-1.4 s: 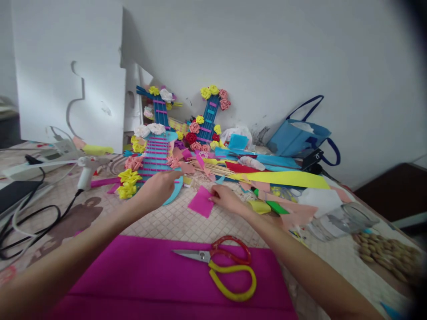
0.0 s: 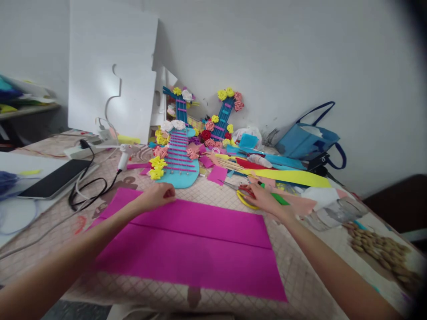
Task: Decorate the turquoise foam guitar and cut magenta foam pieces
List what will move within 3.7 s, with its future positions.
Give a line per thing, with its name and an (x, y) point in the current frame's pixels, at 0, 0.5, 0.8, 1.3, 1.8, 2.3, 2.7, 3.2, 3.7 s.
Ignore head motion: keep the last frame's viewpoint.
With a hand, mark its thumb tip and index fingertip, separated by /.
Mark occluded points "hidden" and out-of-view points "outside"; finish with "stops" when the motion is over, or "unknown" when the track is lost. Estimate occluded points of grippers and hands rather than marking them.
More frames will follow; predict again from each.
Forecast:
turquoise foam guitar with flowers: (177, 156) (178, 155) (178, 156) (200, 133) (196, 136) (201, 132) (195, 138) stops
left hand: (173, 197)/(172, 198) (178, 186)/(180, 186) (178, 186)/(180, 185) (167, 177)/(170, 175) (180, 167)/(180, 169) (176, 157)/(178, 157) (166, 160)/(169, 157) (155, 176)/(159, 173) (153, 165)/(153, 169)
right hand: (246, 196)/(248, 191) (224, 184)/(225, 183) (194, 166)/(198, 168) (209, 146)/(213, 147) (210, 147)/(208, 147) (210, 146)/(213, 146) (208, 150)/(207, 151) (213, 150)/(213, 150) (221, 178)/(220, 180)

